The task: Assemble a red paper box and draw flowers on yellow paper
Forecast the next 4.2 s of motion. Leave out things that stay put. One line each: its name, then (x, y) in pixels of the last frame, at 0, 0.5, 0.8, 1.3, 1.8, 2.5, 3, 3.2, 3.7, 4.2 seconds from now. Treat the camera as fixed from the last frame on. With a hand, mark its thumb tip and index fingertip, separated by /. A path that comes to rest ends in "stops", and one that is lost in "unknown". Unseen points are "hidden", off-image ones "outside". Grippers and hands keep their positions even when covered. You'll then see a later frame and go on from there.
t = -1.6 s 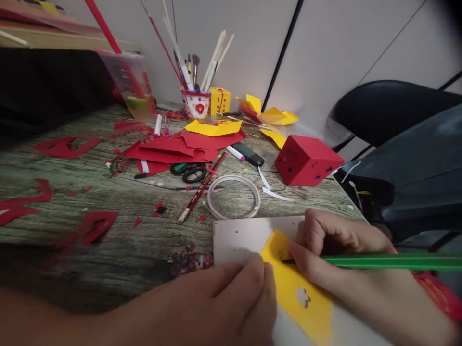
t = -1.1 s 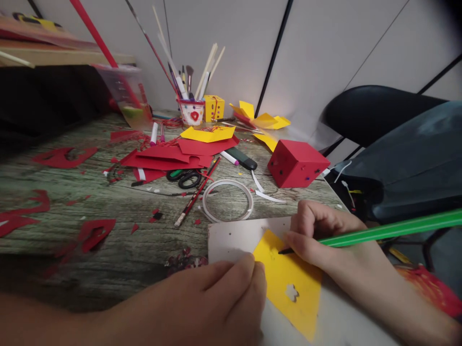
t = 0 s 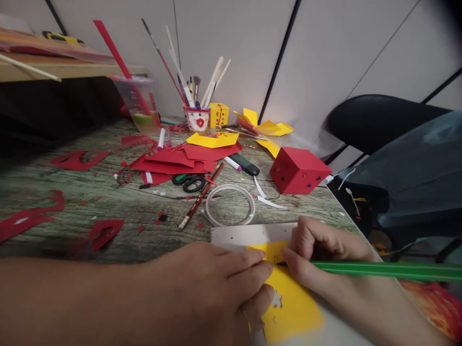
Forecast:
yellow paper with flower cutout: (287, 293) (286, 292) (287, 292) (275, 294) (275, 294) (275, 292) (275, 292) (275, 292) (278, 294) (277, 288)
green pen: (375, 269) (366, 265) (366, 262) (372, 260) (370, 268) (360, 271) (354, 270) (352, 270) (403, 225) (459, 276)
left hand: (258, 313)/(273, 295) (259, 310)/(274, 296) (261, 307)/(273, 293) (240, 296)/(250, 298) (237, 292)/(247, 297) (237, 293)/(254, 292) (234, 291)/(256, 293) (234, 291)/(255, 292) (250, 281)/(260, 287) (265, 325)/(274, 245)
right hand: (292, 250)/(316, 271) (292, 252)/(316, 267) (293, 251)/(315, 264) (291, 242)/(320, 259) (292, 253)/(319, 270) (297, 254)/(318, 268) (291, 256)/(319, 273) (289, 256)/(318, 273) (335, 192)/(350, 215) (336, 197)/(341, 192)

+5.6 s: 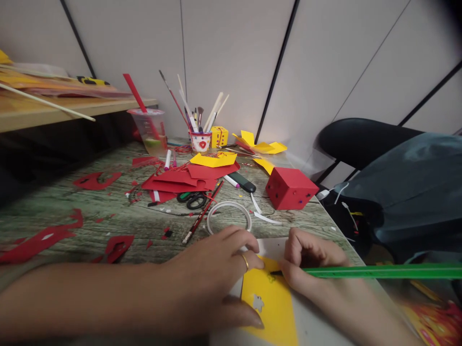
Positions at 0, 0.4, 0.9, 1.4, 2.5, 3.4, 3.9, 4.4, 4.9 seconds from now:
green pen: (368, 273) (361, 270) (354, 271) (354, 270) (352, 268) (350, 271) stops
left hand: (260, 334)/(265, 277) (261, 329)/(262, 277) (263, 329)/(263, 277) (263, 329)/(262, 276) (261, 331)/(259, 281) (260, 329)/(257, 279) (262, 329)/(260, 276) (262, 326)/(258, 280) (262, 326)/(259, 284)
right hand: (289, 262)/(306, 273) (288, 261)/(303, 274) (286, 260)/(305, 273) (286, 261)/(305, 273) (284, 262)/(305, 272) (281, 264)/(304, 274) (280, 264)/(304, 275) (278, 259)/(302, 273) (281, 263)/(303, 274)

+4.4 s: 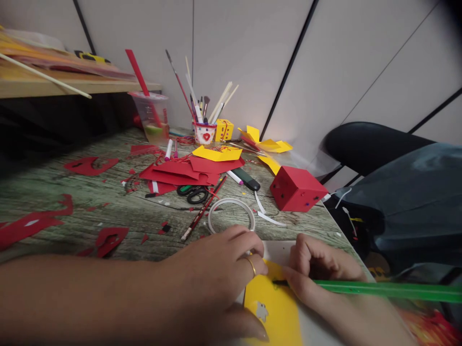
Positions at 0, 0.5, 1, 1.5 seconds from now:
right hand: (285, 265)/(312, 282) (288, 269)/(313, 283) (288, 269)/(316, 283) (293, 271)/(314, 281)

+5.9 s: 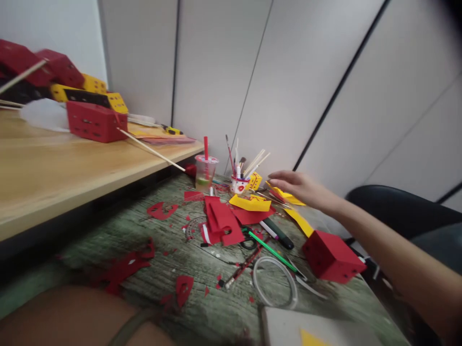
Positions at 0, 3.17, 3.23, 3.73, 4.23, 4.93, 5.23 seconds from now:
yellow paper with flower cutout: (313, 339) hidden hidden hidden outside outside outside
red paper box: (332, 257) (336, 265) (337, 265) (344, 264) stops
right hand: (271, 183)/(267, 183) (359, 258)/(339, 231) (352, 248)/(339, 231) (356, 251)/(337, 230) outside outside outside

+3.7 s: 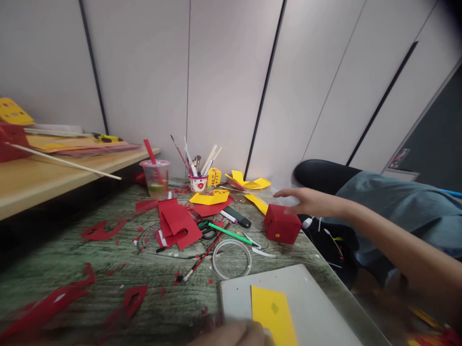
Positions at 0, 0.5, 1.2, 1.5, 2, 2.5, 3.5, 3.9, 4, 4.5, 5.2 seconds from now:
yellow paper with flower cutout: hidden (279, 323) (276, 331) (282, 333) (272, 322) (268, 315) (274, 332) (274, 337) (275, 336) (279, 338) (275, 333)
red pencil with eraser: (204, 255) (204, 255) (204, 255) (204, 255) (204, 255) (204, 255) (285, 265) (367, 216) (363, 229) (323, 254) (328, 262)
right hand: (286, 210)/(275, 198) (327, 287)/(313, 285) (328, 319)/(321, 321) (322, 314)/(316, 320) (292, 274)/(285, 280) (241, 234)/(244, 229) (255, 225)/(259, 229) (306, 218)/(296, 247) (293, 240)/(292, 266) (260, 294)/(275, 290) (260, 289)/(280, 297)

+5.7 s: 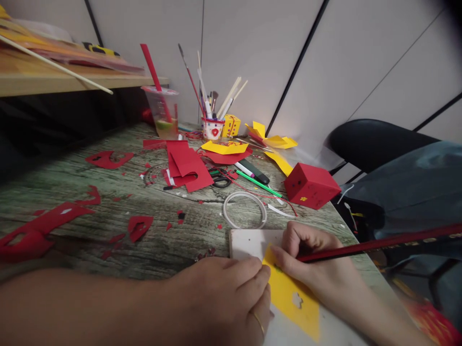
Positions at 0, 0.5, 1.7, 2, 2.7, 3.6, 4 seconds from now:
yellow paper with flower cutout: (293, 296) (291, 294) (295, 294) (295, 294) (295, 294) (287, 276) (282, 278)
red pencil with eraser: (379, 244) (366, 244) (370, 243) (371, 245) (373, 252) (376, 240) (367, 251)
left hand: (267, 313)/(273, 298) (262, 297)/(269, 296) (278, 328)/(276, 299) (278, 329)/(276, 301) (281, 324)/(274, 299) (283, 322)/(283, 305) (271, 325)/(276, 298)
right hand: (273, 247)/(300, 262) (272, 248)/(300, 263) (277, 247)/(302, 261) (274, 250)/(295, 265) (279, 247)/(304, 263) (281, 246)/(308, 257) (272, 247)/(299, 263)

